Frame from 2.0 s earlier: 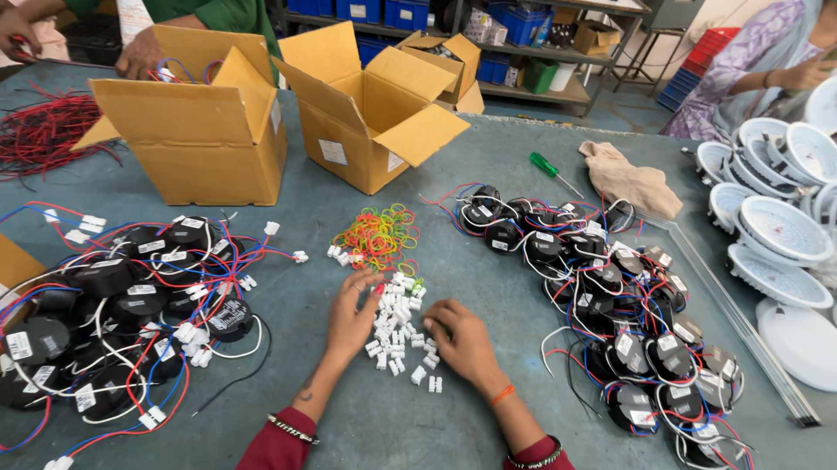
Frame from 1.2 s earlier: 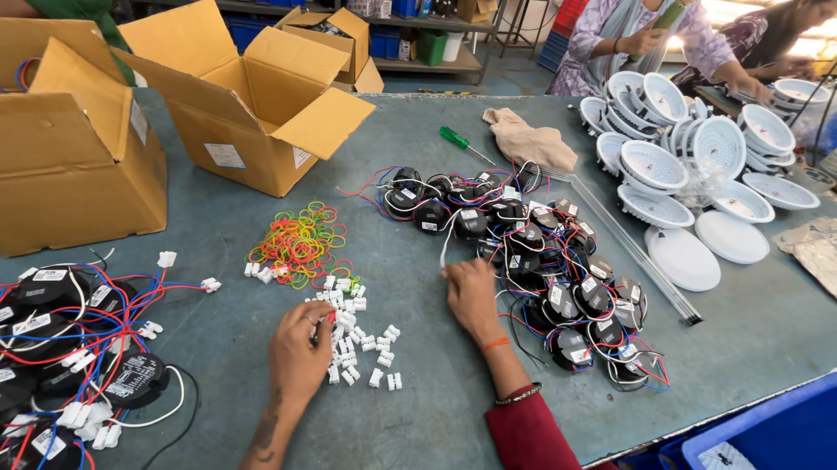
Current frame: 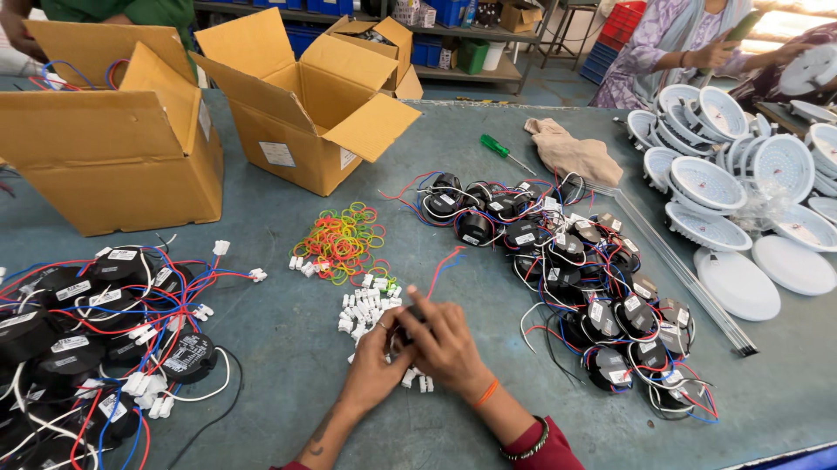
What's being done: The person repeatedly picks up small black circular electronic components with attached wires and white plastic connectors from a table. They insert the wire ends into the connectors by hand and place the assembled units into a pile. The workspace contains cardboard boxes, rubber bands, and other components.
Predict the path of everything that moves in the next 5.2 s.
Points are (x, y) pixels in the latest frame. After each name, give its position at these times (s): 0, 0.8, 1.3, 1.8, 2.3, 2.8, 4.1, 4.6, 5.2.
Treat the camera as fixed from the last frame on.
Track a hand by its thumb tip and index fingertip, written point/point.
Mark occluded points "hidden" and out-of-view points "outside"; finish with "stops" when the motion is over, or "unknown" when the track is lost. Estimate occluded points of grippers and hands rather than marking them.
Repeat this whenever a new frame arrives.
round black wired component: (408, 326) (266, 334) (270, 346) stops
white plastic connector: hidden hidden hidden (422, 332) (418, 326) (412, 330) (412, 322) (402, 329) (414, 323)
left hand: (418, 345)/(413, 308) (258, 314)/(251, 312) (392, 343)/(398, 329) (393, 342)/(395, 337) (394, 333)/(398, 326) (392, 329)/(392, 324) (393, 334)/(395, 327) (379, 331)/(379, 323) (391, 329)/(394, 320)
right hand: (402, 335)/(401, 306) (396, 348)/(388, 345) (402, 331)/(408, 329) (422, 340)/(419, 326) (417, 331)/(410, 323) (411, 331)/(403, 331) (410, 333)/(409, 306) (402, 338)/(398, 322) (419, 317)/(408, 317)

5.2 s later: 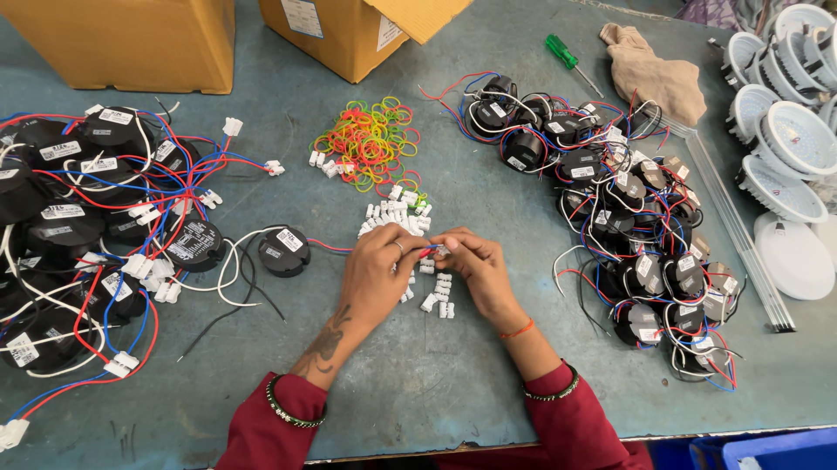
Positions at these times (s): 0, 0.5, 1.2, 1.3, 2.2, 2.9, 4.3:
round black wired component: (284, 251) (284, 250) (283, 249) (283, 250) (221, 187) (236, 182) (236, 182)
white plastic connector: (441, 249) (439, 246) (440, 249) (441, 246) (349, 129) (281, 180) (281, 180)
left hand: (419, 253)/(424, 244) (413, 252)/(421, 244) (418, 254)/(427, 247) (419, 254)/(425, 245) (227, 177)/(186, 150) (215, 184)/(129, 161) (396, 276)/(398, 207)
right hand: (448, 244)/(435, 242) (445, 250)/(435, 239) (439, 254)/(433, 246) (440, 253)/(434, 241) (468, 235)/(456, 221) (532, 226)/(536, 211) (426, 216)/(395, 219)

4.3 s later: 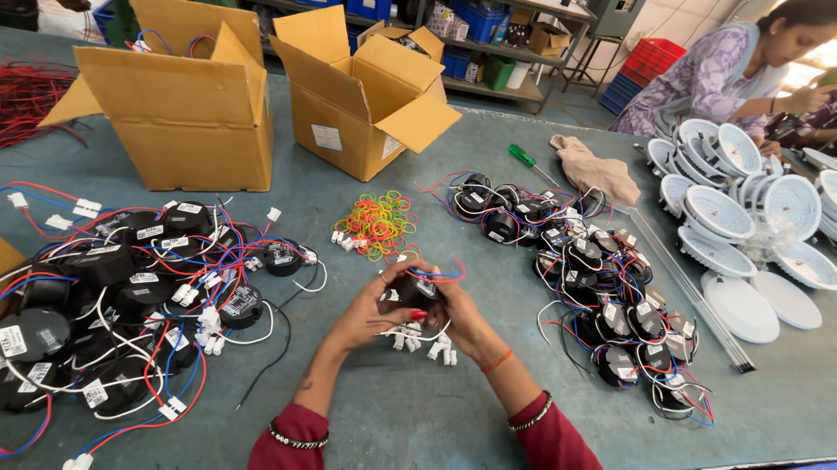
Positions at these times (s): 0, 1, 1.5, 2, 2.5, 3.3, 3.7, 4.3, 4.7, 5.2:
round black wired component: (413, 289) (325, 266) (345, 266) stops
white plastic connector: hidden hidden hidden (440, 313) (438, 315) (435, 295) (435, 294) stops
left hand: (416, 315)/(416, 261) (329, 281)/(333, 253) (421, 297)/(422, 281) (407, 288)/(408, 271) (411, 291)/(413, 282) (417, 300)/(415, 294) (418, 295)/(417, 292) (393, 276)/(397, 255) (407, 284)/(413, 275) (414, 297)/(421, 290)
right hand: (437, 269)/(411, 275) (427, 296)/(421, 295) (427, 294)/(416, 294) (441, 306)/(447, 299) (439, 319)/(442, 307) (439, 298)/(432, 287) (435, 298)/(431, 284) (436, 293)/(429, 286) stops

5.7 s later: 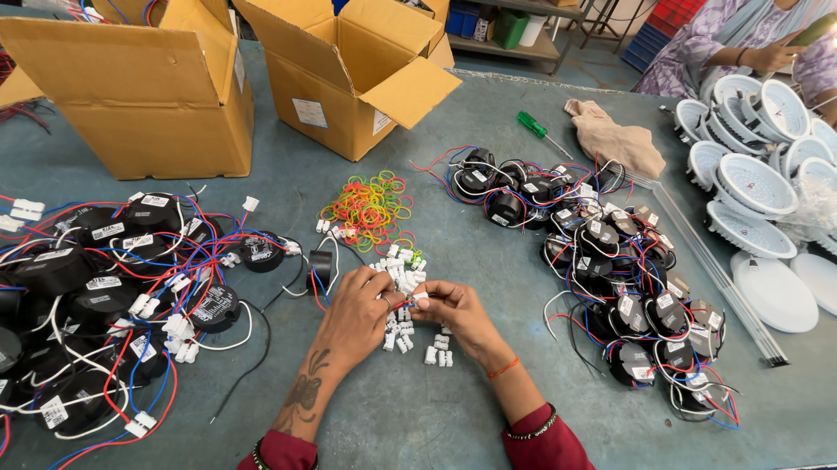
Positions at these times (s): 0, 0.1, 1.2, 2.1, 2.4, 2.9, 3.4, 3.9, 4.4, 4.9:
round black wired component: (319, 270) (319, 270) (291, 260) (200, 196) (249, 191) stops
round black wired component: (558, 251) (558, 251) (558, 251) (562, 256) (560, 253) (563, 249) (535, 267) (434, 293) (333, 269) (303, 300)
white plastic connector: (420, 298) (420, 299) (339, 231) (203, 178) (276, 172) stops
left hand: (388, 308)/(402, 295) (389, 309)/(403, 296) (279, 259)/(279, 244) (273, 254)/(233, 213) (290, 253)/(267, 223) (307, 263)/(304, 245) (318, 269)/(318, 252) (427, 309)/(419, 271) (328, 257)/(333, 245) (379, 295)/(392, 270)
right hand: (423, 300)/(414, 293) (421, 300)/(413, 295) (433, 285)/(425, 279) (528, 268)/(552, 240) (519, 264)/(549, 238) (526, 261)/(555, 235) (512, 275)/(540, 252) (421, 307)/(439, 265) (451, 282)/(442, 283) (424, 301)/(423, 299)

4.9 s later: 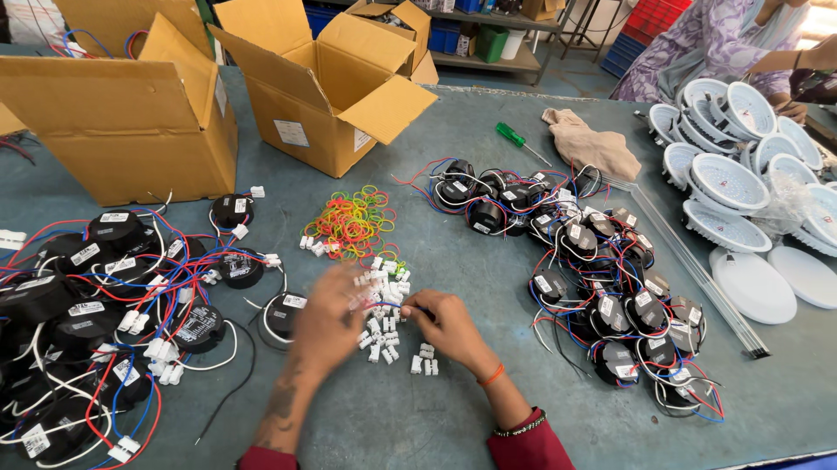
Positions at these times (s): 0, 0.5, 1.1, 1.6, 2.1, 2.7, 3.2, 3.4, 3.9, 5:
white plastic connector: (433, 332) (433, 331) (435, 337) (426, 300) (419, 298) (411, 298) (401, 306) (396, 311) (408, 300) (413, 300)
left hand: (362, 306)/(374, 281) (393, 312)/(396, 297) (395, 310)/(394, 304) (394, 312)/(396, 307) (389, 308)/(391, 302) (390, 308)/(390, 306) (362, 315)/(367, 272) (376, 318)/(382, 279) (393, 306)/(394, 299) (388, 305)/(390, 296)
right hand: (407, 311)/(407, 309) (432, 343)/(432, 325) (433, 346)/(432, 333) (425, 304)/(419, 292) (421, 303)/(411, 289) (410, 305)/(402, 288) (395, 318)/(391, 301) (389, 319)/(389, 310) (418, 294)/(406, 291) (414, 304)/(406, 296)

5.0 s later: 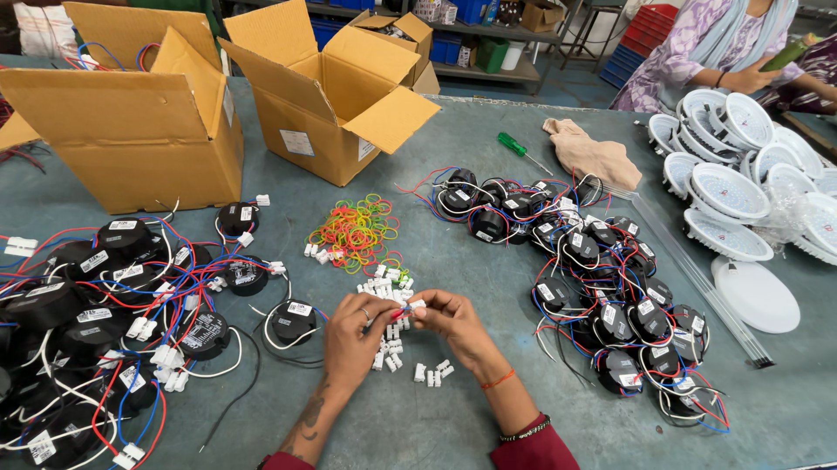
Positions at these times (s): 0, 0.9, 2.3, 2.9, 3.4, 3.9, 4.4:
round black wired component: (293, 321) (294, 322) (265, 280) (177, 231) stops
round black wired component: (551, 294) (551, 294) (551, 294) (561, 291) (443, 291) (368, 305) (343, 302)
white plastic connector: (416, 307) (414, 309) (353, 314) hidden hidden hidden hidden
left hand: (392, 312)/(395, 303) (389, 313)/(393, 305) (278, 281)/(251, 260) (230, 277)/(186, 254) (401, 316)/(395, 287) (381, 308)/(375, 282) (353, 296)/(340, 280)
right hand: (418, 311)/(410, 303) (417, 312)/(408, 304) (422, 304)/(408, 290) (520, 288)/(537, 265) (435, 312)/(437, 271) (407, 314)/(412, 296) (407, 320)/(404, 311)

